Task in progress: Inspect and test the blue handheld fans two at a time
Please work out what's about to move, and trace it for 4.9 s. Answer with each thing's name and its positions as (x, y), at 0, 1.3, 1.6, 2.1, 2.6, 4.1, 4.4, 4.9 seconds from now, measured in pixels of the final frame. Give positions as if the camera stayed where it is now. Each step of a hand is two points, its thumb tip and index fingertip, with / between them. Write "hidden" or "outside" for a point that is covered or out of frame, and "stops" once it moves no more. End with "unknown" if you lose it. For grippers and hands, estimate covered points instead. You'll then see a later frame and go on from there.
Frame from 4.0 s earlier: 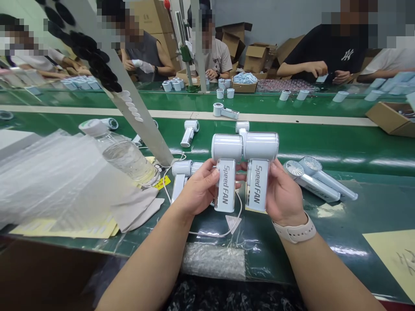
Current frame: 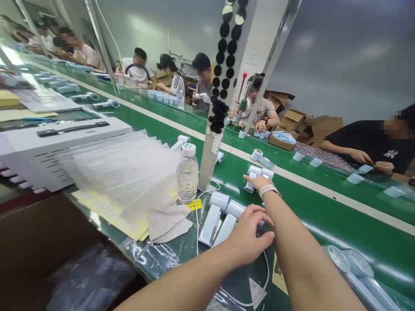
light blue handheld fan: (261, 226) (249, 203) (246, 200) (245, 204) (251, 207) (246, 206) (252, 209) (271, 234)
light blue handheld fan: (252, 177) (265, 201) (263, 202) (264, 205) (269, 208) (267, 204) (273, 208) (282, 251)
light blue handheld fan: (267, 176) (272, 221) stops
white charging cable: (246, 304) (247, 302) outside outside outside outside outside outside
left hand: (273, 237)/(273, 229) (242, 189)/(260, 199) (235, 185)/(256, 199) (231, 186)/(252, 207) (242, 199)/(257, 214) (235, 189)/(253, 210) (242, 200)/(258, 214) (274, 221)/(277, 229)
right hand: (250, 180)/(255, 178) (264, 243)/(260, 240) (256, 261)/(253, 262) (257, 253)/(255, 266) (257, 248)/(251, 262) (268, 245)/(263, 261) (269, 243)/(261, 261) (278, 233)/(281, 219)

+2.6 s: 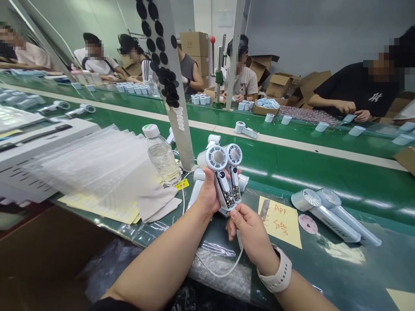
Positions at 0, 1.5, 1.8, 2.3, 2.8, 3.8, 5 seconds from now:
light blue handheld fan: (219, 174) (214, 174) (218, 175) (243, 193) (237, 193) (261, 192) (251, 201)
light blue handheld fan: (234, 170) (231, 168) (235, 169) (255, 205) (254, 215) hidden (258, 203)
white charging cable: (222, 276) (225, 267) (224, 271) (225, 283) outside stops
left hand: (204, 167)/(228, 180) (197, 160)/(222, 176) (201, 168)/(227, 179) (239, 180)/(250, 189) (227, 179)/(248, 185) (183, 129)/(183, 130) (194, 136)/(191, 138)
right hand: (229, 207)/(229, 220) (237, 202)/(238, 216) (238, 200)/(237, 217) (252, 192)/(258, 180) (243, 207)/(238, 191) (251, 209)/(249, 191) (241, 228)/(241, 209)

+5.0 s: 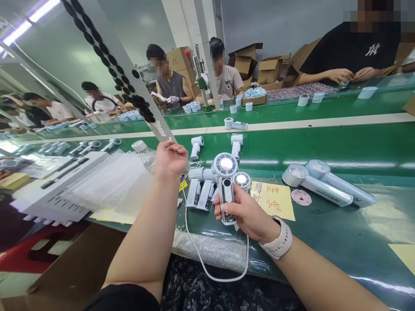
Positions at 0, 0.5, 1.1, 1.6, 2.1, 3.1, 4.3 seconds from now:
light blue handheld fan: (226, 185) (224, 180) (224, 190) (224, 192) (229, 191) (232, 177) (212, 186)
clear bubble wrap bag: hidden hidden hidden (118, 188) (163, 181) (202, 201) (204, 177)
left hand: (176, 142)/(171, 144) (227, 194)/(222, 204) (184, 187)/(177, 199) (119, 206)/(119, 207) (196, 184)/(193, 189) (224, 188)/(222, 189) (206, 206)/(221, 197)
right hand: (217, 208)/(220, 194) (218, 208)/(221, 194) (220, 196)/(220, 194) (222, 191)/(222, 198) (221, 188)/(227, 187) (233, 178)/(229, 184) (214, 197)/(215, 206)

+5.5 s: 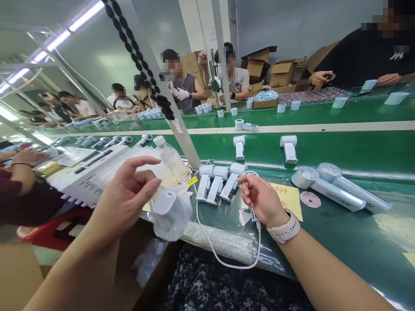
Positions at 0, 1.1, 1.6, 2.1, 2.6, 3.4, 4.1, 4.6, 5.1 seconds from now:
light blue handheld fan: (169, 210) (205, 212) (209, 216) (223, 266) (192, 241) (120, 251) hidden hidden hidden
light blue handheld fan: (250, 184) (250, 184) (250, 184) (250, 184) (250, 184) (250, 184) (251, 192) (235, 157) (218, 160)
light blue handheld fan: (289, 148) (289, 148) (289, 148) (289, 148) (289, 148) (289, 148) (289, 148) (325, 142) (277, 144)
white charging cable: (233, 266) (233, 266) (233, 266) (233, 266) (233, 266) (233, 266) (233, 266) (221, 206) (207, 222)
clear bubble wrap bag: (171, 213) (203, 218) (212, 222) (226, 271) (188, 244) (120, 252) hidden hidden hidden
left hand: (159, 175)/(150, 160) (203, 185)/(205, 180) (194, 192)/(196, 188) (206, 229)/(218, 233) (170, 216)/(176, 193) (113, 228)/(115, 230) (252, 190)/(249, 175) (233, 163)/(226, 144) (222, 152)/(233, 163)
right hand: (246, 174)/(239, 181) (213, 228)/(211, 226) (227, 213)/(229, 220) (227, 235)/(234, 258) (238, 205)/(243, 200) (229, 208)/(226, 202) (277, 160)/(273, 158) (302, 151)/(305, 149) (271, 161)/(278, 161)

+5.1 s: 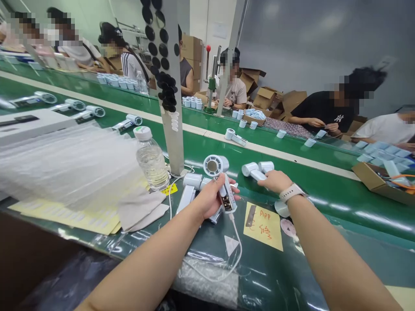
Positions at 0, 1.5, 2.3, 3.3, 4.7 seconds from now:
light blue handheld fan: (220, 181) (211, 178) (220, 178) (233, 178) (238, 185)
light blue handheld fan: (254, 173) (231, 178) (241, 177) (288, 195) (299, 199)
light blue handheld fan: (268, 170) (251, 193) stops
white charging cable: (217, 280) (215, 280) (223, 278) (230, 266) (232, 268)
left hand: (226, 172)/(232, 184) (195, 162)/(215, 181) (214, 175)/(227, 175) (239, 196)/(235, 179) (244, 194)/(238, 185)
right hand: (258, 184)/(264, 185) (226, 213)/(225, 227) (240, 207)/(235, 220) (250, 203)/(249, 193) (256, 196)/(253, 194)

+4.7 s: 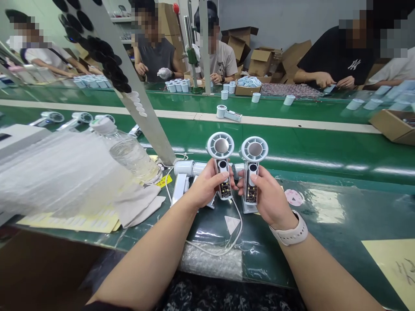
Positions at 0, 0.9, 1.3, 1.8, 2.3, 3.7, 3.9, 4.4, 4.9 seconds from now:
light blue handheld fan: (222, 164) (227, 165) (229, 166) (227, 168) (230, 168) (198, 167) (195, 167) (238, 174) outside
light blue handheld fan: hidden hidden hidden hidden hidden hidden (226, 168) (220, 175) (218, 178)
light blue handheld fan: (252, 171) (257, 170) (258, 169) (262, 173) (264, 171) hidden hidden (273, 170) outside
right hand: (248, 172)/(246, 170) (264, 161)/(247, 175) (265, 161)/(247, 166) (263, 167)/(253, 173) (271, 164)/(261, 164) (320, 195)/(313, 183) (282, 190)/(283, 168) (224, 205)/(247, 151) outside

